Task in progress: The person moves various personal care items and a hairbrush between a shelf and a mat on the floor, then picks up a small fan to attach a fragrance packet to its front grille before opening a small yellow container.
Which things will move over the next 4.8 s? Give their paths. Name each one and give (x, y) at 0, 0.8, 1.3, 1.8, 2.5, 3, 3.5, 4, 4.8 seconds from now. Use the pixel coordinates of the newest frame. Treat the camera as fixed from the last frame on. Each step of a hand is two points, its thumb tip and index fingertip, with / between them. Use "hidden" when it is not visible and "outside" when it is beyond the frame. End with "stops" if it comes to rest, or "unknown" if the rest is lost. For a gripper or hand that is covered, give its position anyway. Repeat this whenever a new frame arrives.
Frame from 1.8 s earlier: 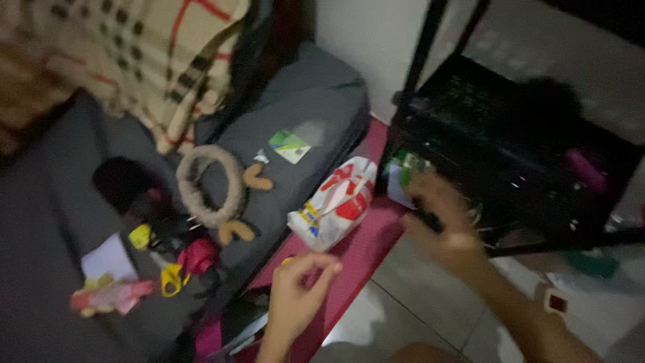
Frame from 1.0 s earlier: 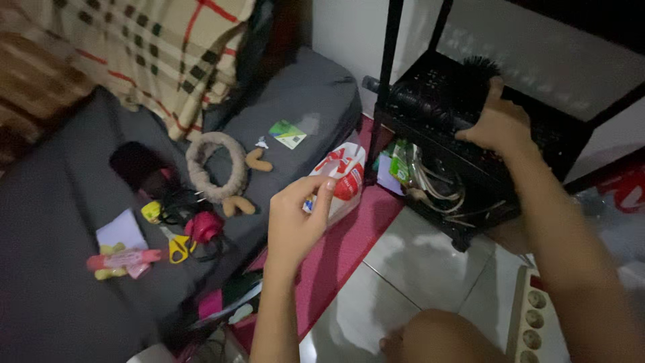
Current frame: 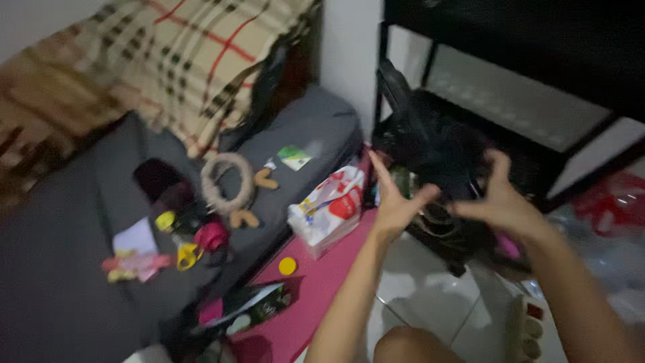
round hairbrush with pink handle: (474, 176) (161, 225) (163, 167) (190, 196) (168, 207) stops
black curling iron with wrapped cord: (418, 136) (94, 251) (101, 208) (148, 233) (122, 252) stops
small dark travel iron with pale cord: (435, 214) (435, 214) (435, 214) (435, 214) (435, 214) (404, 222) (403, 228) (356, 277) (317, 277)
left hand: (432, 196)/(371, 158) (196, 235)/(194, 227) (133, 214)/(107, 226) (166, 230)/(154, 252) (240, 207)/(224, 191) (319, 258)/(322, 243) (301, 260)/(303, 248) (319, 268)/(308, 254) (298, 279)/(281, 263)
right hand: (451, 211)/(489, 156) (208, 253)/(190, 200) (185, 189)/(179, 145) (205, 213)/(196, 195) (326, 224)/(322, 206) (401, 214)/(414, 214) (416, 208)/(425, 206) (378, 291)/(379, 276) (342, 285)/(341, 248)

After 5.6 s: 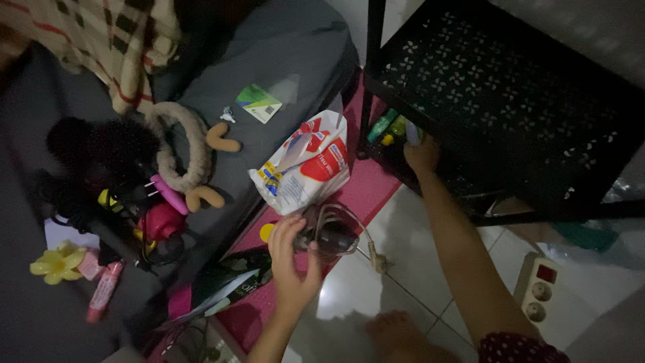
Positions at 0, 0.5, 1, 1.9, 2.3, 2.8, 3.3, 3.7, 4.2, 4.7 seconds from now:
bunch of green, pink and lilac packets: (413, 131) (403, 180) (99, 338) (50, 257) (52, 280) (42, 284) stops
small yellow bottle: (394, 131) (394, 131) (394, 131) (394, 131) (394, 131) (404, 138) (406, 139) (407, 140) (207, 244) outside
small teal bottle: (382, 125) (382, 125) (382, 125) (382, 125) (382, 125) (382, 125) (384, 120) (411, 149) (265, 231) (58, 224)
left hand: (311, 242)/(302, 222) (339, 260)/(332, 238) (172, 277)/(183, 244) (51, 263)/(9, 300) (91, 277)/(72, 288) (88, 249)/(42, 266) (279, 234)/(266, 218) (272, 246)/(258, 226) (238, 241)/(246, 230) outside
right hand: (408, 140)/(422, 129) (397, 193)/(411, 171) (204, 326)/(143, 274) (100, 294)/(41, 259) (148, 281)/(94, 250) (384, 148)/(403, 128) (374, 130)/(396, 119) (398, 144)/(408, 143) (259, 249)/(259, 241) (49, 233)/(64, 219)

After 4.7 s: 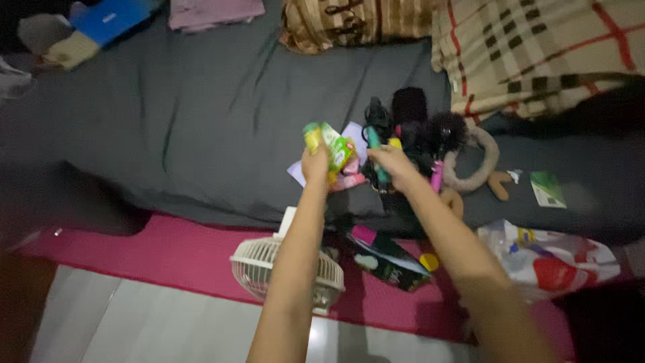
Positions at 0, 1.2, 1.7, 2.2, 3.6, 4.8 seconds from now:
small yellow bottle: (314, 141) (289, 149) stops
small teal bottle: (377, 151) hidden (363, 160) (363, 160) (363, 160) hidden
white table fan with green blades: (282, 270) (282, 270) (282, 270) (282, 270) (297, 264) hidden
left hand: (324, 142)/(319, 147) (371, 144)/(390, 142) (464, 272)/(482, 233) (413, 283)/(413, 263) (302, 296)/(290, 278) (269, 353)/(292, 321)
right hand: (371, 152)/(374, 150) (412, 159)/(397, 134) (496, 223)/(447, 208) (509, 251)/(467, 235) unknown

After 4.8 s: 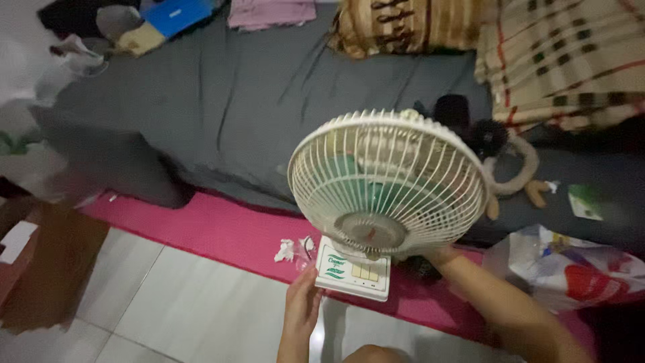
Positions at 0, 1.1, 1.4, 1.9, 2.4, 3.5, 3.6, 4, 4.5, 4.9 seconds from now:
green and silver fragrance packet: hidden (333, 87) (384, 58) (490, 7) outside outside outside outside outside outside
left hand: (311, 271)/(319, 261) (438, 97)/(448, 85) (499, 55)/(516, 49) (582, 18)/(612, 19) outside unknown

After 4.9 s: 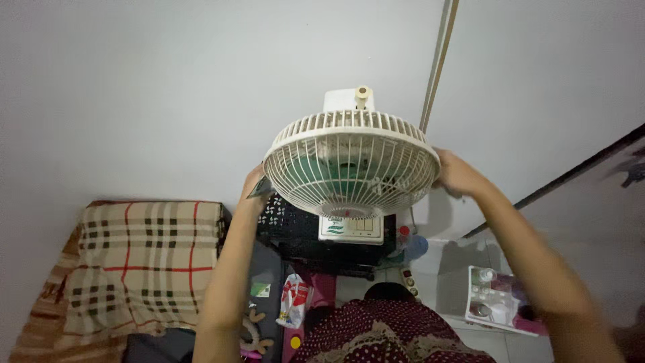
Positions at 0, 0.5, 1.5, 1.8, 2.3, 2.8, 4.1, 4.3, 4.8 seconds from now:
green and silver fragrance packet: (262, 186) (281, 182) (296, 196) (281, 213) (276, 216) (265, 214) (274, 215) (274, 215) (272, 220)
left hand: (271, 164)/(279, 163) (357, 252)/(353, 230) (293, 203)/(295, 203) (265, 225)/(270, 219) (261, 229)/(267, 217) (277, 236)/(280, 226) (261, 235)/(274, 238) (262, 235)/(277, 235) (261, 241)/(285, 238)
right hand: (424, 164)/(416, 165) (370, 214)/(364, 217) (367, 244)/(361, 235) (318, 252)/(316, 237) (297, 241)/(319, 208) (289, 257)/(301, 233) (311, 233)/(313, 231) (307, 243)/(312, 244) (284, 258)/(291, 243)

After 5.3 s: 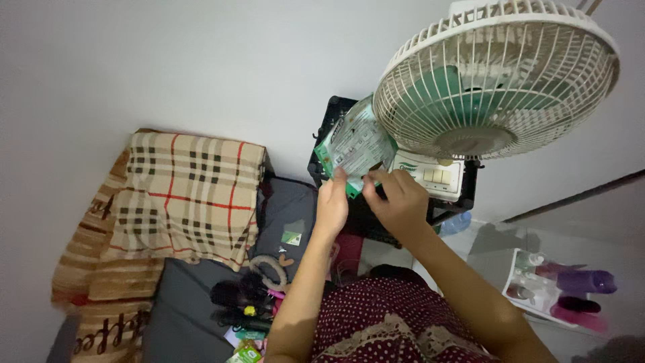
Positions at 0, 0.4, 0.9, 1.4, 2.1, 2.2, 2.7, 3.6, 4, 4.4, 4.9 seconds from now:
left hand: (338, 168)/(354, 175) (337, 168)/(346, 175) (332, 166)/(345, 172) (349, 172)/(350, 157) (348, 155)/(350, 150) (345, 154)/(350, 152) (344, 158)/(352, 158) (341, 154)/(347, 149) (355, 157)/(356, 151) (356, 154)/(354, 144) (355, 156)/(353, 144)
right hand: (366, 180)/(374, 177) (400, 167)/(399, 169) (425, 162)/(421, 163) (416, 162)/(411, 162) (388, 156)/(394, 148) (387, 157)/(394, 147) (370, 168)/(390, 138) (363, 174)/(372, 163) (366, 169)/(379, 156) (397, 150)/(383, 157) (373, 157)/(378, 147)

